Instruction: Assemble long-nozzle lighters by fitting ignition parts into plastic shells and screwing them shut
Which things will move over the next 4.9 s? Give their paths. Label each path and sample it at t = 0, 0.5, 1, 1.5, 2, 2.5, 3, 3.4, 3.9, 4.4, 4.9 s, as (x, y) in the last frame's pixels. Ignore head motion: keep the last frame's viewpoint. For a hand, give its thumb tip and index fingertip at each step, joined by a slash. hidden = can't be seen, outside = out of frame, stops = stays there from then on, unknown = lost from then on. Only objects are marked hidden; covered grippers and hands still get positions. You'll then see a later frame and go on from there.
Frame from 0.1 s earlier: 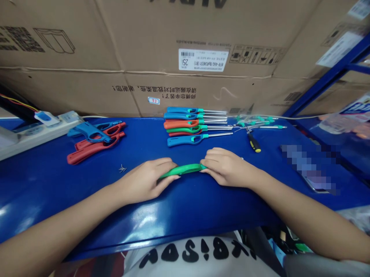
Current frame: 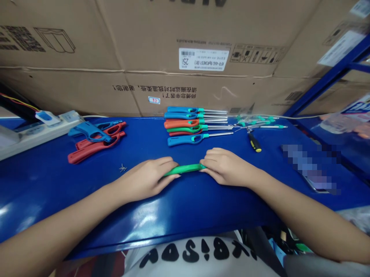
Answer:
green long-nozzle lighter: (198, 167) (199, 167) (203, 167) (205, 167) (199, 172) (191, 178) (205, 170) (208, 167) stops
black and yellow screwdriver: (252, 140) (252, 140) (252, 138) (262, 122) (122, 164) (96, 158) (173, 134) (203, 135) (200, 140) stops
small metal screw: hidden hidden hidden hidden hidden hidden (148, 148) (176, 154) (176, 157) (175, 157) (173, 160)
left hand: (179, 176)/(180, 172) (178, 176)/(180, 164) (176, 175)/(181, 165) (178, 177)/(185, 165) (182, 186)/(187, 174) (181, 186)/(184, 179) (182, 179)/(186, 165) (173, 161)/(174, 149) (166, 165)/(179, 161) (168, 162)/(176, 162) (174, 162)/(175, 154)
right hand: (202, 170)/(202, 169) (213, 158)/(219, 155) (252, 149)/(251, 135) (262, 112)/(265, 119) (166, 158)/(157, 152) (143, 150)/(136, 146) (200, 118)/(191, 123) (220, 118)/(213, 128) (211, 127)/(208, 136) (217, 121)/(215, 135) (219, 122)/(213, 131)

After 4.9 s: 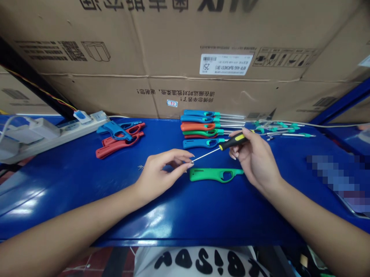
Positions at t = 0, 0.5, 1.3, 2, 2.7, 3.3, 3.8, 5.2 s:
green long-nozzle lighter: (227, 173) (227, 173) (223, 176) (220, 178) (223, 181) (224, 180) (218, 178) (227, 179)
black and yellow screwdriver: (225, 145) (225, 146) (209, 144) (199, 146) (205, 154) (207, 154) (206, 161) (207, 161)
small metal screw: (191, 162) (192, 165) (194, 174) (191, 175) (195, 180) (197, 181) hidden hidden
left hand: (192, 165)/(193, 157) (192, 168)/(194, 158) (201, 183)/(202, 165) (195, 183)/(200, 175) (200, 188)/(200, 181) stops
right hand: (241, 127)/(234, 136) (242, 128)/(234, 136) (205, 148)/(207, 116) (194, 151)/(193, 124) (196, 160)/(192, 137) (201, 156)/(193, 133) (208, 156)/(195, 137) (203, 154)/(197, 138)

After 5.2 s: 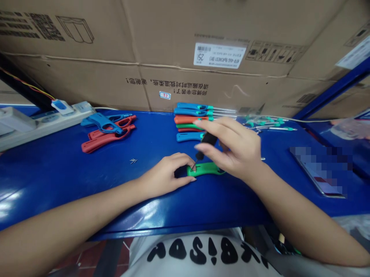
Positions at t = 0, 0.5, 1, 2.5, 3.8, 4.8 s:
green long-nozzle lighter: (220, 168) (210, 170) (218, 170) (216, 170) (208, 150) (202, 120)
black and yellow screwdriver: (202, 149) (195, 144) (204, 145) (198, 148) (292, 132) (265, 146)
left hand: (195, 179)/(195, 171) (195, 179)/(195, 172) (195, 179)/(196, 172) (195, 179)/(195, 173) (186, 152)/(192, 146) (187, 118)/(186, 112)
right hand: (198, 143)/(192, 127) (198, 142)/(181, 121) (192, 149)/(187, 127) (207, 143)/(189, 132) (284, 131)/(280, 129) (261, 148)/(260, 142)

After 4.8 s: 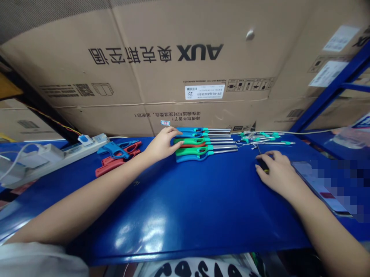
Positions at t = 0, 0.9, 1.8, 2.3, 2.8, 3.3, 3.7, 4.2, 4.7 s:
blue lighter shell half: (113, 149) (118, 147) (189, 182) (192, 175) (192, 171) (191, 175) (194, 173) stops
blue lighter shell half: hidden (118, 150) (189, 187) (192, 181) (193, 178) (196, 194) (200, 193) (197, 193) (194, 191)
left hand: (183, 142)/(183, 136) (122, 153)/(126, 148) (188, 192)/(198, 174) (188, 185)/(190, 170) (186, 181)/(188, 166) (186, 181)/(189, 166) (190, 191)/(194, 180) (189, 202)/(195, 192) (185, 197)/(189, 192)
right hand: (257, 164)/(257, 158) (233, 162)/(229, 159) (201, 194)/(203, 190) (207, 180)/(210, 179) (209, 173)/(210, 173) (209, 182)/(214, 185) (228, 152)/(232, 155) (269, 146)/(271, 145) (272, 140)/(269, 137)

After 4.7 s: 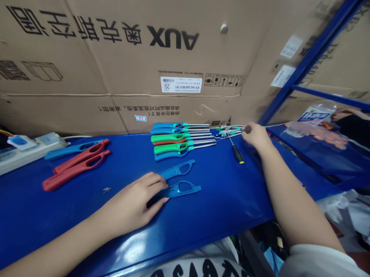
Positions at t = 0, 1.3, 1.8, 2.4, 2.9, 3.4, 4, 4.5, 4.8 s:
metal nozzle with wired igniter: (240, 129) (231, 134) (233, 137) (219, 132) (184, 175) (187, 177) (193, 187) stops
left hand: (165, 198)/(170, 192) (164, 196)/(169, 189) (164, 196)/(169, 190) (161, 193)/(166, 186) (162, 189)/(169, 167) (162, 185)/(168, 177) (165, 188)/(171, 184) (166, 186)/(171, 184) (166, 185)/(170, 183)
right hand: (244, 133)/(241, 131) (228, 136)/(229, 139) (233, 143)/(231, 139) (220, 130)/(219, 139) (186, 180)/(178, 173) (190, 180)/(187, 181) (199, 188)/(201, 189) (195, 187)/(203, 190) (194, 186)/(202, 189)

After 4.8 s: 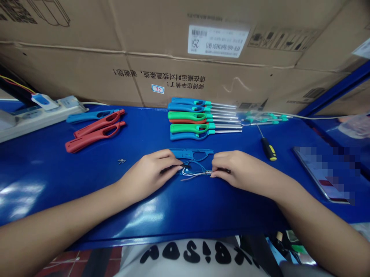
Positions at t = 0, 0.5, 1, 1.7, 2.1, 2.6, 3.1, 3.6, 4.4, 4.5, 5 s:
left hand: (181, 168)/(185, 166) (180, 167)/(185, 167) (178, 174)/(183, 165) (182, 181)/(192, 167) (182, 181)/(187, 174) (181, 180)/(191, 176) (181, 181)/(191, 178) (181, 180)/(190, 178) (178, 180)/(192, 178) stops
right hand: (212, 174)/(220, 179) (212, 173)/(218, 178) (211, 173)/(217, 176) (197, 169)/(196, 172) (200, 182)/(198, 177) (204, 170)/(204, 169) (205, 172)/(206, 176) (202, 173)/(205, 176) (206, 175)/(201, 179) (206, 175)/(201, 179) (205, 176)/(198, 179)

